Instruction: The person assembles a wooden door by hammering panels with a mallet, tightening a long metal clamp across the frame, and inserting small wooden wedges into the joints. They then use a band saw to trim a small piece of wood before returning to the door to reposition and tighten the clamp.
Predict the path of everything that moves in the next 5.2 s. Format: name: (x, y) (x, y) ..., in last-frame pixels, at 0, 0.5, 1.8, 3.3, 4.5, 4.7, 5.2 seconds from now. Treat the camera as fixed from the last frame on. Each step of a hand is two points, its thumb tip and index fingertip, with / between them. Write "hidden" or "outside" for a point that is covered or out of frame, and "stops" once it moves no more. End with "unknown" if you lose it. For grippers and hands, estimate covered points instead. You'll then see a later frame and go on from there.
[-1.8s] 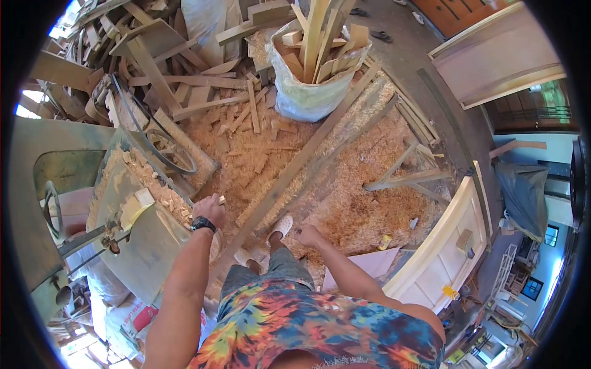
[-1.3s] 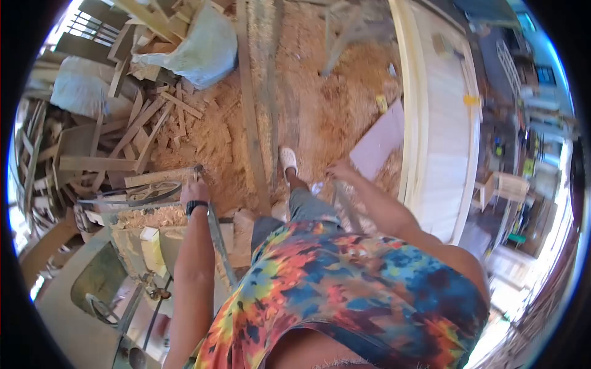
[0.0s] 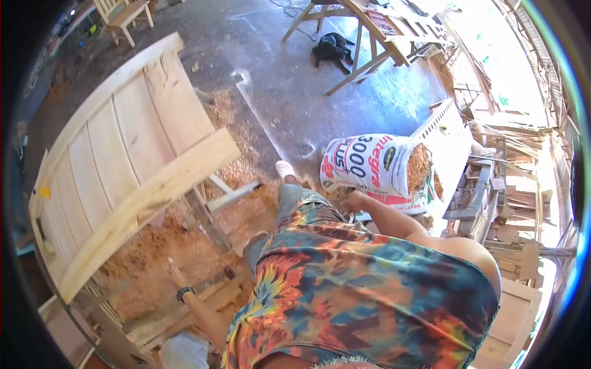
left hand: (168, 257)/(172, 262) (188, 112)/(190, 127) outside outside outside outside outside
right hand: (345, 210)/(343, 208) (351, 110)/(351, 110) (295, 12)/(295, 14) outside outside outside outside

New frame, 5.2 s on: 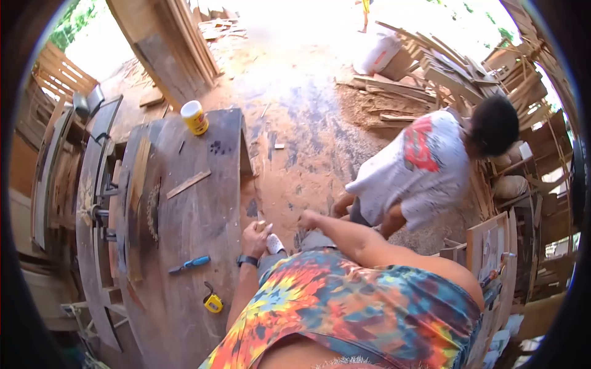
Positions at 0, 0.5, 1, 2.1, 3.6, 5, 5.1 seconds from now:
small pale wooden block: (261, 226) (268, 159) (270, 97) (246, 32) hidden hidden hidden
left hand: (271, 225)/(268, 226) (275, 156)/(270, 160) (276, 95)/(269, 100) (249, 32)/(247, 35) (214, 15)/(218, 18) (196, 22)/(196, 24) (197, 21)/(196, 23)
right hand: (298, 225)/(300, 226) (310, 164)/(312, 166) (322, 116)/(323, 120) (306, 45)/(306, 48) (238, 16)/(240, 17) (183, 59)/(183, 59) (185, 58)/(184, 59)

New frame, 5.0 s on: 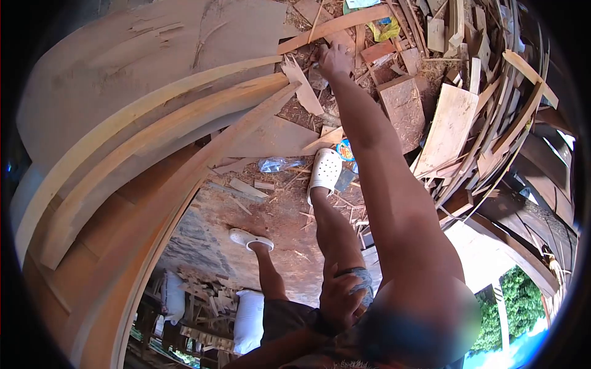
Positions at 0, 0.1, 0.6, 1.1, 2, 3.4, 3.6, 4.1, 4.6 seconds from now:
small orange wooden piece: hidden hidden hidden (245, 296) (267, 304) hidden hidden (142, 330) (119, 306)
left hand: (369, 301)/(363, 289) (373, 304)/(366, 293) (332, 300)/(332, 293) (252, 293)/(248, 290) (265, 296)/(265, 293) (175, 340)/(176, 339) (169, 337)/(170, 335) (140, 329)/(141, 326) (121, 302)/(121, 300)
right hand: (323, 56)/(327, 51) (325, 64)/(329, 57) (332, 225)/(333, 217) (303, 248)/(306, 237) (321, 165)/(325, 156) (176, 353)/(177, 351) (171, 345)/(171, 342) (141, 332)/(141, 330) (117, 310)/(116, 308)

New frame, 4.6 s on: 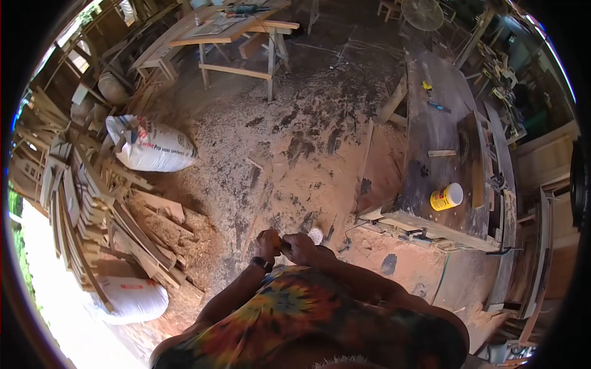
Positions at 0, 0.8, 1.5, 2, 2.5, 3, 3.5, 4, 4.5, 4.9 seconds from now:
small pale wooden block: hidden (308, 54) hidden hidden hidden hidden outside outside outside outside
small orange wooden piece: (280, 244) (309, 50) (345, 20) outside outside outside outside outside outside outside
left hand: (274, 232)/(277, 235) (313, 49)/(311, 49) (346, 18)/(346, 19) outside outside outside outside outside outside outside
right hand: (282, 247)/(288, 244) (364, 109)/(366, 112) (369, 29)/(371, 31) (389, 41)/(390, 39) (382, 24)/(383, 25) (371, 8)/(371, 9) (373, 7)/(372, 7) outside outside outside

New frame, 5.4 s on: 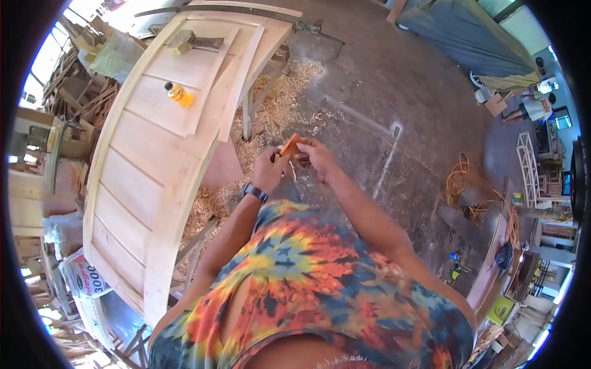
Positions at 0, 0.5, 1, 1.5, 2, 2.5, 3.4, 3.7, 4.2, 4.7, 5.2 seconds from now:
small pale wooden block: (278, 153) (282, 59) (273, 44) (277, 31) (281, 19) (286, 9) hidden hidden hidden hidden hidden
small orange wooden piece: (291, 145) (292, 54) (288, 37) (294, 31) (287, 18) (289, 8) outside outside outside (186, 7) (185, 8)
long metal bar clamp: (226, 9) (226, 9) (226, 9) (226, 9) (226, 9) (226, 9) (226, 9) (226, 9) (190, 19) (208, 17) (205, 17)
left hand: (289, 156)/(285, 154) (287, 62)/(281, 60) (280, 42)/(275, 47) (298, 30)/(297, 36) (290, 18)/(288, 23) (291, 7)/(285, 9) outside outside outside/(186, 5) (179, 5)/(179, 9) (177, 5)/(176, 9)
right hand: (299, 143)/(296, 142) (290, 58)/(289, 62) (287, 36)/(287, 38) (302, 39)/(301, 42) (352, 45)/(352, 45) (382, 34)/(381, 35) outside outside outside (187, 3)/(187, 7) (186, 4)/(185, 9)

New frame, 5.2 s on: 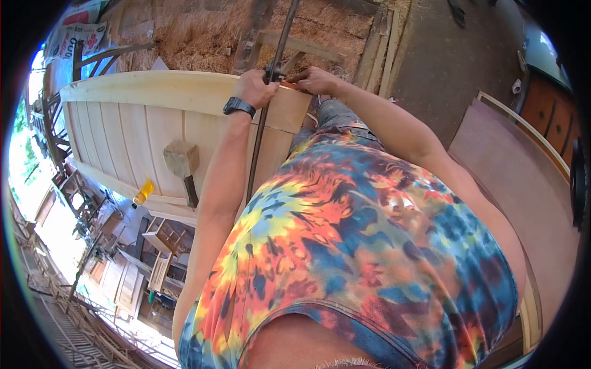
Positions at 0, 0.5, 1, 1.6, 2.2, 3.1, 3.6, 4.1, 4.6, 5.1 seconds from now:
small pale wooden block: hidden hidden hidden hidden hidden hidden hidden hidden (285, 143) (277, 153)
long metal bar clamp: (258, 143) (256, 153) (254, 153) (254, 155) (257, 148) (264, 113) (262, 128) (266, 101) stops
left hand: (276, 79)/(265, 81) (274, 94)/(267, 95) (272, 96)/(264, 98) (272, 99)/(264, 101) (269, 101)/(261, 101) (267, 116)/(260, 114) (261, 136)/(256, 137) (254, 150)/(246, 149) (274, 137)/(268, 126) (267, 157)/(264, 148)
right hand: (298, 86)/(293, 81) (288, 82)/(286, 78) (287, 83)/(284, 78) (287, 85)/(279, 78) (282, 82)/(277, 77) (285, 81)/(276, 74) (303, 73)/(293, 67) (358, 49)/(357, 53) (297, 151)/(292, 147) (282, 152)/(279, 151)

